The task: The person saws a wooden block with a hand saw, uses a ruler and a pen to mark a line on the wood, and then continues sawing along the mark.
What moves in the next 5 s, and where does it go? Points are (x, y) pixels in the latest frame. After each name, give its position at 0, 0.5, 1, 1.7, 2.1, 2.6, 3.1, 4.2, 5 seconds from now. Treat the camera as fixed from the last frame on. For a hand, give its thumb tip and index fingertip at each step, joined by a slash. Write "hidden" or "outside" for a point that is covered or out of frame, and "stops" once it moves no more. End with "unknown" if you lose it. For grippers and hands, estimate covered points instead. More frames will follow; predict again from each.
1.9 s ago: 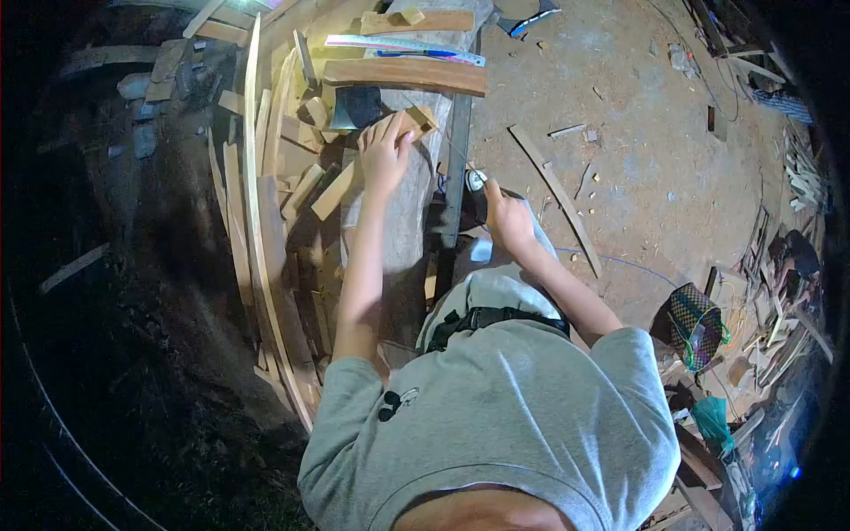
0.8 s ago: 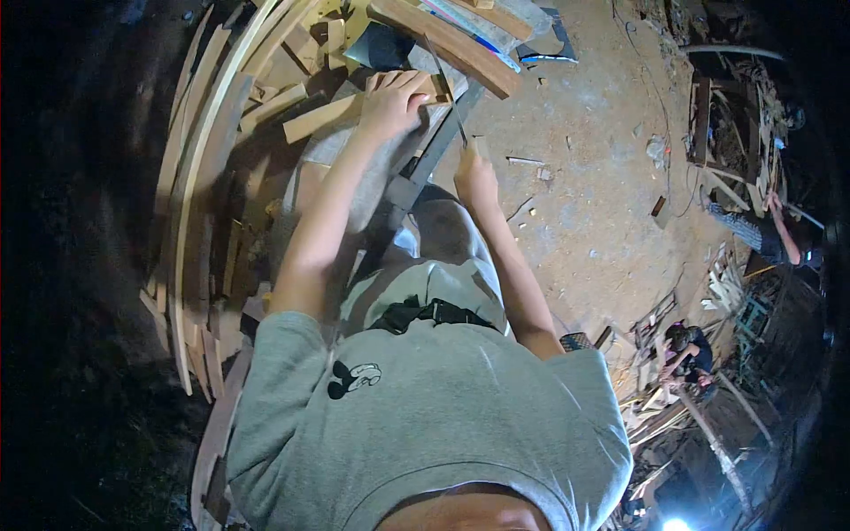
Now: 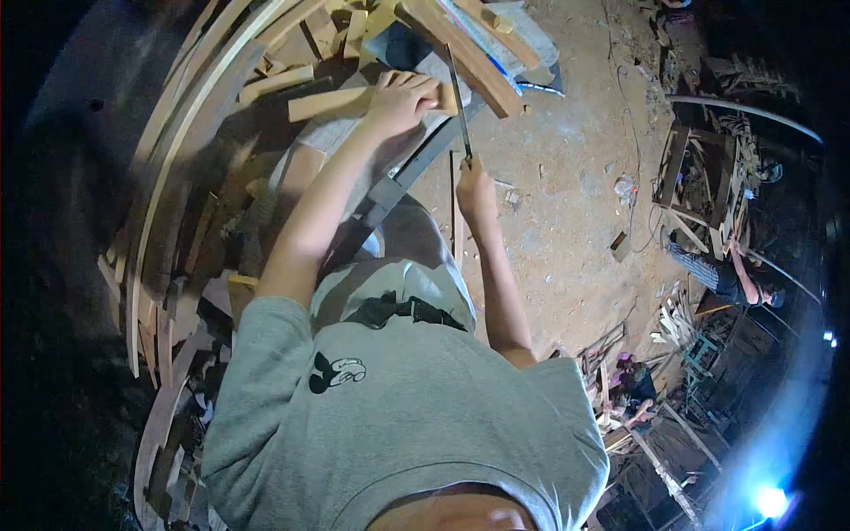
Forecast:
small hand saw: (461, 113) (185, 319) (173, 320) (147, 394) (147, 397) (303, 225) (442, 131) stops
light wooden block: (365, 101) (370, 99) (368, 98) (350, 122) (347, 131) stops
left hand: (431, 101)/(437, 82) (434, 103)/(441, 81) (434, 105)/(441, 81) (415, 123)/(423, 98) (413, 133)/(422, 110) (421, 130)/(425, 107) stops
right hand: (466, 167)/(468, 160) (257, 323)/(241, 312) (252, 320)/(222, 286) (235, 359)/(212, 340) (229, 364)/(222, 350) (335, 279)/(322, 251) (448, 186)/(449, 190) (444, 189)/(448, 182) (446, 193)/(448, 187)

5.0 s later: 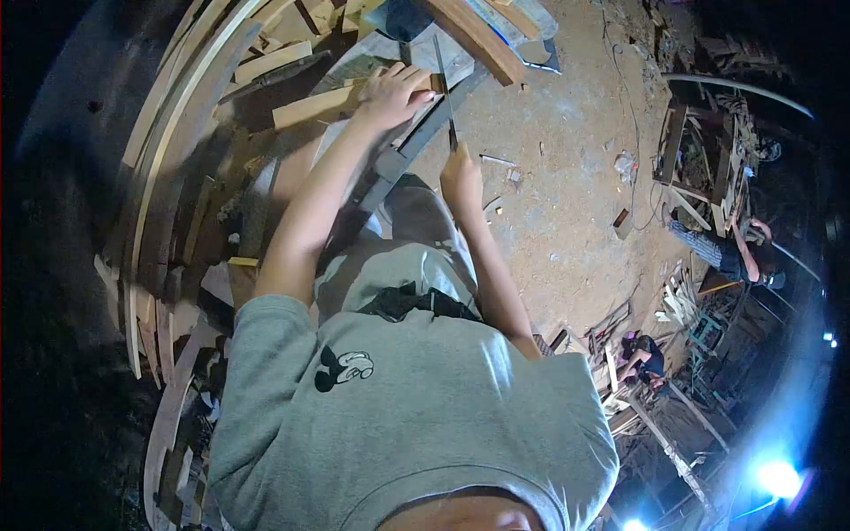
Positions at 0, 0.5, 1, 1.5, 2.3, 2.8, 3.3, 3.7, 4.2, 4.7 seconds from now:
small hand saw: (446, 100) (451, 115) (451, 121) (445, 88) (445, 86) (451, 122) (454, 124) (449, 108) (444, 88) (453, 115)
right hand: (454, 160)/(456, 154) (458, 174)/(458, 172) (457, 178)/(460, 171) (453, 146)/(454, 144) (457, 146)/(455, 138) (458, 175)/(459, 170) (464, 180)/(467, 177) (456, 166)/(458, 170) (455, 151)/(457, 154) (460, 173)/(461, 176)

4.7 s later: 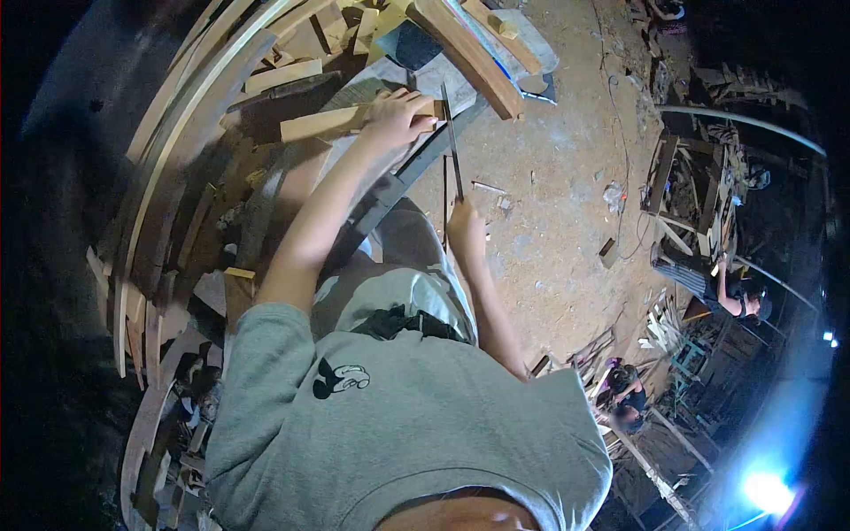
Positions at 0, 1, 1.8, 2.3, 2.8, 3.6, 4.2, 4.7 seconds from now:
small hand saw: (453, 146) (448, 117) (447, 116) (439, 139) (376, 115) (410, 123) (406, 124) (431, 124)
light wooden block: (359, 118) (359, 119) (359, 119) (343, 125) (292, 132) (308, 109) (310, 104) (349, 83)
left hand: (432, 120)/(431, 100) (435, 121)/(432, 100) (435, 121)/(433, 99) (424, 119)/(419, 90) (360, 117)/(347, 83) (386, 102)/(376, 78) (377, 104)/(376, 79) (423, 86)/(420, 60)
right hand: (456, 202)/(456, 205) (451, 180)/(451, 182) (449, 168)/(449, 177) (446, 193)/(445, 197) (405, 173)/(406, 170) (425, 187)/(428, 184) (412, 187)/(416, 185) (430, 171)/(432, 171)

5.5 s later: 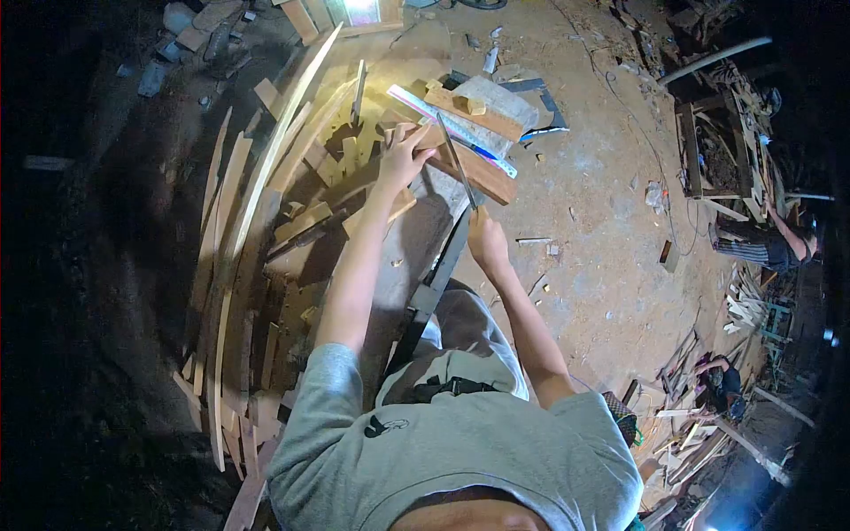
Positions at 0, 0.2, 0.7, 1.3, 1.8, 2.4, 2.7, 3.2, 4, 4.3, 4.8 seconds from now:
small hand saw: (458, 163) (463, 164) (470, 150) (463, 184) (484, 183) (472, 175) (473, 176) (469, 175) (469, 173) (470, 176) (464, 163)
reddish-brown wooden plank: (454, 158) (454, 158) (456, 162) (438, 178) (426, 194) stops
left hand: (433, 152)/(431, 125) (434, 152)/(435, 128) (443, 139)/(439, 127) (435, 157)/(434, 141) (447, 163)/(444, 144) (442, 161)/(430, 143) stops
right hand: (473, 213)/(477, 219) (476, 210)/(479, 216) (485, 204)/(488, 204) (483, 236)/(478, 244) (491, 239)/(491, 244) (489, 225)/(492, 227) (491, 228)/(494, 225) (489, 227)/(492, 225) (486, 225)/(489, 224) (487, 228)/(488, 222) (476, 208)/(479, 207)

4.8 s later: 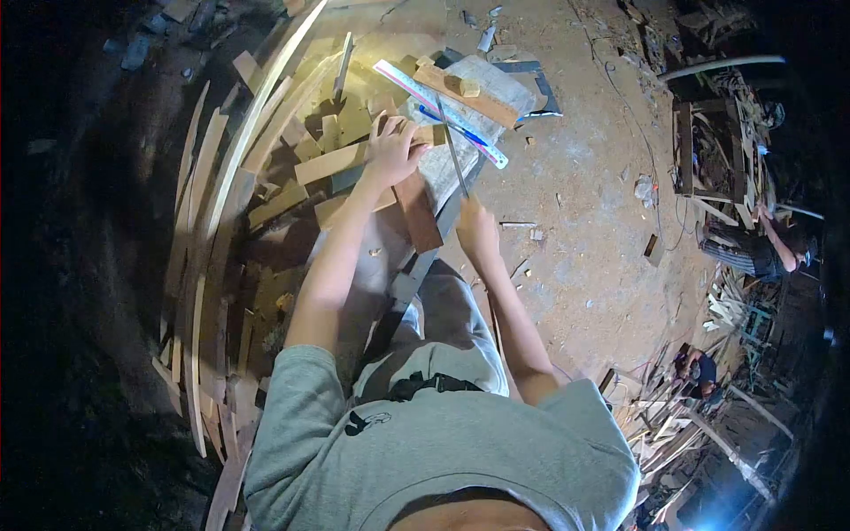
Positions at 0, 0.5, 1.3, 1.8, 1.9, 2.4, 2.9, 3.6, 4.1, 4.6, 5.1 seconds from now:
small hand saw: (453, 150) (457, 158) (463, 144) (453, 146) (452, 145) (451, 139) (457, 157) (450, 140) (457, 159) (454, 155) (444, 122)
right hand: (463, 199)/(465, 198) (469, 214)/(473, 209) (475, 195)/(477, 199) (469, 202)/(472, 205) (467, 200)/(469, 203) (460, 191)/(465, 185) (465, 213)/(469, 210) (461, 196)/(464, 192) (467, 214)/(471, 213) (466, 211)/(469, 207) (460, 179)/(464, 180)

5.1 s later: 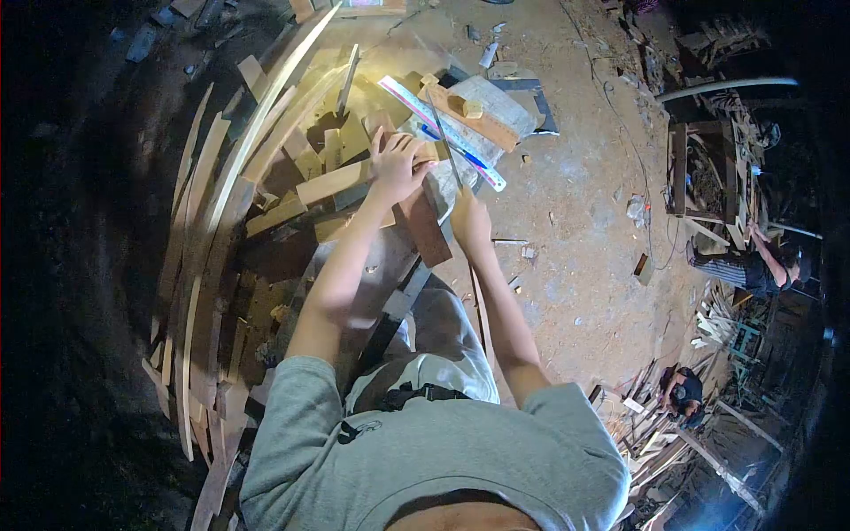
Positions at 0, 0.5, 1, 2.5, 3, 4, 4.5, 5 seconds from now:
small hand saw: (446, 143) (452, 157) (460, 178) (453, 172) (456, 176) (446, 155) (442, 150) (456, 179)
right hand: (459, 202)/(463, 202) (466, 203)/(469, 200) (477, 235)/(478, 227) (472, 227)/(474, 228) (478, 229)/(479, 230) (465, 210)/(463, 203) (463, 200)/(466, 203) (470, 226)/(470, 225)

